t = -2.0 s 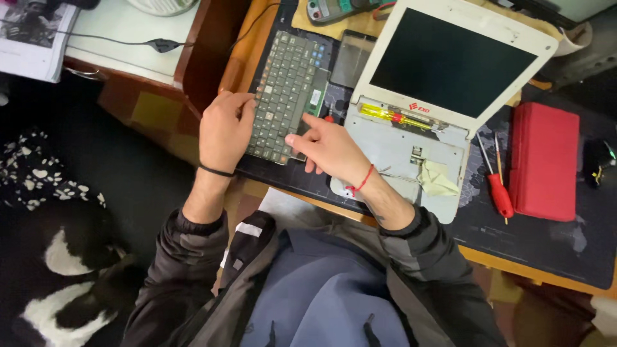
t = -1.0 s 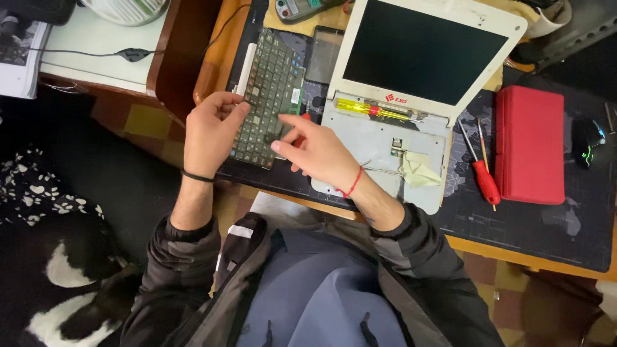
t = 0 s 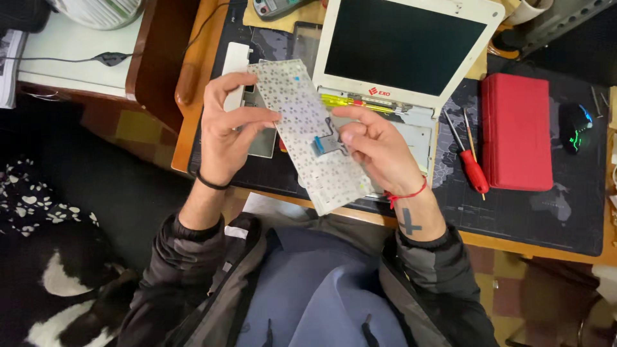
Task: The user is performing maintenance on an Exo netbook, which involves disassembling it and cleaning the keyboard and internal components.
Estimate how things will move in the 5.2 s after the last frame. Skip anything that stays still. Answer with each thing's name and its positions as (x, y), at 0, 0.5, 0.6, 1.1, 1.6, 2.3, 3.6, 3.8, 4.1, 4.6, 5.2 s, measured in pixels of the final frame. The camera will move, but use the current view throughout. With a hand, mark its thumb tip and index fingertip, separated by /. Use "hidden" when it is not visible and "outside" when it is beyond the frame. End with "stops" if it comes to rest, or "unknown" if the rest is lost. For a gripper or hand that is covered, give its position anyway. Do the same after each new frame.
netbook keyboard: (308, 135) (292, 106) (287, 108) (233, 93) stops
crumpled pale yellow wipe: (403, 161) (403, 161) (403, 161) (403, 161) (403, 161) (403, 161) (405, 139) (403, 140) (401, 143) stops
left hand: (275, 117)/(278, 113) (267, 151)/(270, 143) (263, 153)/(265, 144) (205, 120)/(207, 111) (206, 117)/(207, 109) (272, 123)/(278, 114) (347, 143)/(348, 152) (349, 141)/(345, 146) (297, 126)/(294, 129) (291, 153)/(291, 154) (294, 136)/(291, 140)
right hand: (344, 137)/(337, 111) (320, 128)/(322, 102) (313, 130)/(315, 105) (308, 137)/(301, 120) (323, 136)/(315, 122) (407, 146)/(404, 136) (412, 151)/(411, 141) (411, 150)/(410, 141) (408, 152)/(408, 143) (406, 153)/(404, 145) (409, 148)/(405, 142)

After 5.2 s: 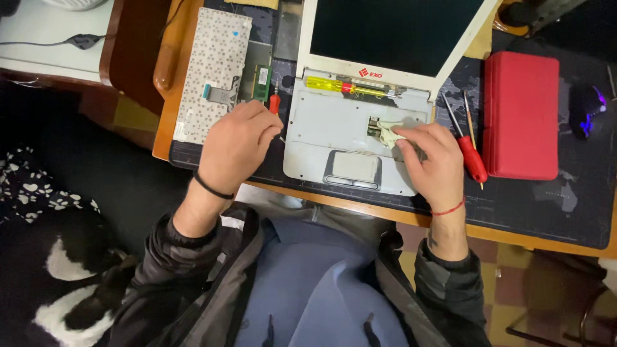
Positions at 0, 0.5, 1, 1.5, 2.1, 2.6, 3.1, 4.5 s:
crumpled pale yellow wipe: (389, 134) (387, 135) (378, 130) (289, 137) (291, 138) (309, 141) (326, 142) (325, 127)
left hand: (278, 126)/(275, 130) (314, 120)/(305, 127) (279, 136)/(269, 143) (266, 124)/(273, 117) (263, 133)/(276, 126) (266, 130)/(287, 116) (269, 129)/(291, 119) (276, 123)/(281, 131)
right hand: (399, 137)/(395, 132) (397, 138)/(394, 133) (388, 133)/(385, 127) (309, 142)/(296, 140) (310, 141)/(300, 143) (327, 151)/(314, 150) (339, 150)/(324, 149) (335, 137)/(321, 132)

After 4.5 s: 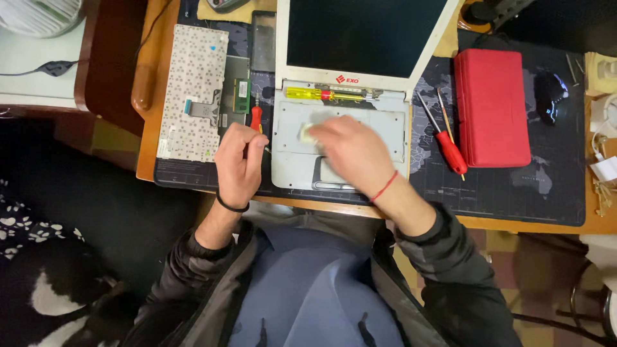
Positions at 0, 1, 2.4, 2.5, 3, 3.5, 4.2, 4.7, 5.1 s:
crumpled pale yellow wipe: (308, 134) (383, 167) (295, 142) (263, 134) (249, 152) (240, 142) (226, 127) stops
thin wooden paintbrush: (447, 125) (447, 125) (447, 125) (447, 125) (447, 125) (447, 125) (447, 125) (434, 111) (468, 100)
left hand: (260, 134)/(265, 142) (277, 140)/(271, 152) (280, 135)/(284, 128) (252, 126)/(256, 121) (241, 131)/(236, 138) (256, 122)/(258, 115) (291, 140)/(298, 136) (287, 136)/(296, 132) (286, 135)/(295, 132)
right hand: (318, 142)/(305, 139) (396, 179)/(379, 176) (331, 147)/(324, 143) (342, 143)/(335, 139) (361, 133)/(356, 132) (420, 145)/(414, 142) (465, 141)/(461, 133) (440, 123)/(440, 129) (462, 98)/(469, 96)

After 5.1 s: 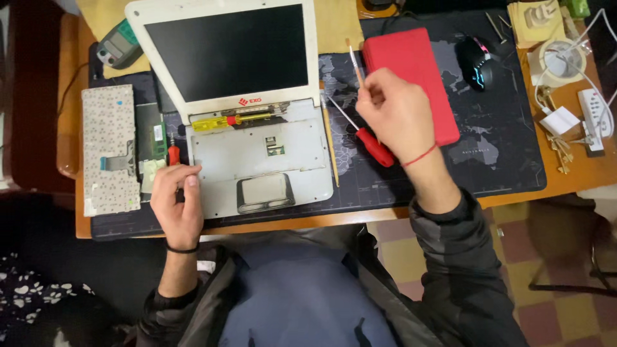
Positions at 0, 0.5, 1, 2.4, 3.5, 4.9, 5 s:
thin wooden paintbrush: (367, 94) (318, 138) (313, 121) (228, 144) (238, 143) (222, 151) (227, 156)
left hand: (190, 173)/(199, 167) (189, 171)/(196, 163) (182, 170)/(191, 162) (158, 169)/(168, 158) (153, 165)/(161, 156) (163, 164)/(165, 145) (162, 164)/(165, 145)
right hand: (359, 95)/(367, 91) (319, 136)/(304, 133) (292, 129)/(285, 132) (210, 143)/(207, 147) (224, 142)/(222, 152) (205, 153)/(196, 154) (208, 161)/(206, 167)

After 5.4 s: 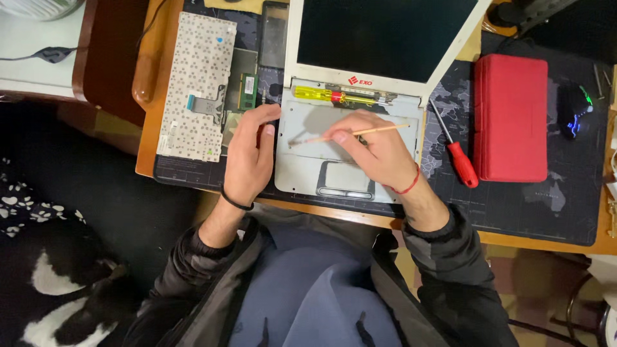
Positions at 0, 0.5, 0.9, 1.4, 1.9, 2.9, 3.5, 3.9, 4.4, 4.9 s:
thin wooden paintbrush: (350, 134) (353, 131) (365, 126) (359, 131) (372, 126) (416, 124) (443, 129) (488, 148) (483, 152) (483, 152)
left hand: (265, 125)/(276, 106) (266, 126)/(276, 106) (267, 126)/(276, 106) (270, 126)/(278, 106) (271, 125)/(278, 107) (273, 128)/(279, 108) (274, 128)/(279, 107) (300, 135)/(316, 128) (367, 153)/(370, 159) (384, 161)/(374, 163)
right hand: (334, 130)/(325, 135) (338, 126)/(330, 138) (350, 122)/(342, 135) (337, 128)/(333, 140) (352, 120)/(346, 131) (387, 125)/(389, 145) (421, 126)/(418, 141) (484, 135)/(463, 149) (480, 138)/(457, 151) (480, 138)/(458, 151)

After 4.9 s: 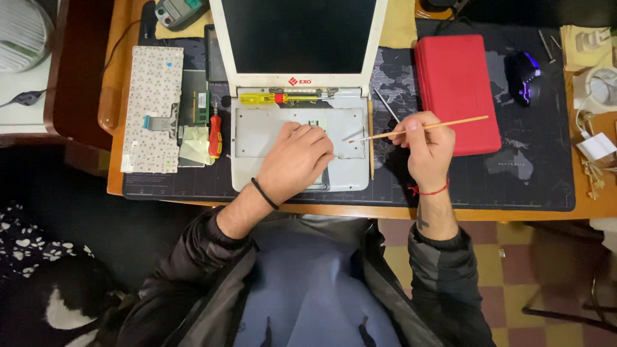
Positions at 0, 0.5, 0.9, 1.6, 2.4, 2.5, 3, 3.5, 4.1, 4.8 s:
thin wooden paintbrush: (418, 129) (447, 107) (460, 115) (454, 123) (456, 122) (457, 121) (459, 122) (454, 121) (456, 121) (459, 121)
small white plastic strip: (335, 157) hidden hidden (393, 170) stops
left hand: (332, 153)/(324, 156) (372, 176)/(371, 175) (394, 174)/(399, 172) (357, 143)/(357, 140) (361, 140)/(355, 149) (371, 146)/(368, 149) (365, 151)/(368, 155) (353, 151)/(351, 157) (360, 153)/(354, 159) (366, 150)/(363, 151)
right hand: (411, 116)/(397, 132) (437, 94)/(422, 111) (451, 100)/(434, 116) (441, 110)/(426, 124) (440, 109)/(426, 123) (442, 108)/(427, 122) stops

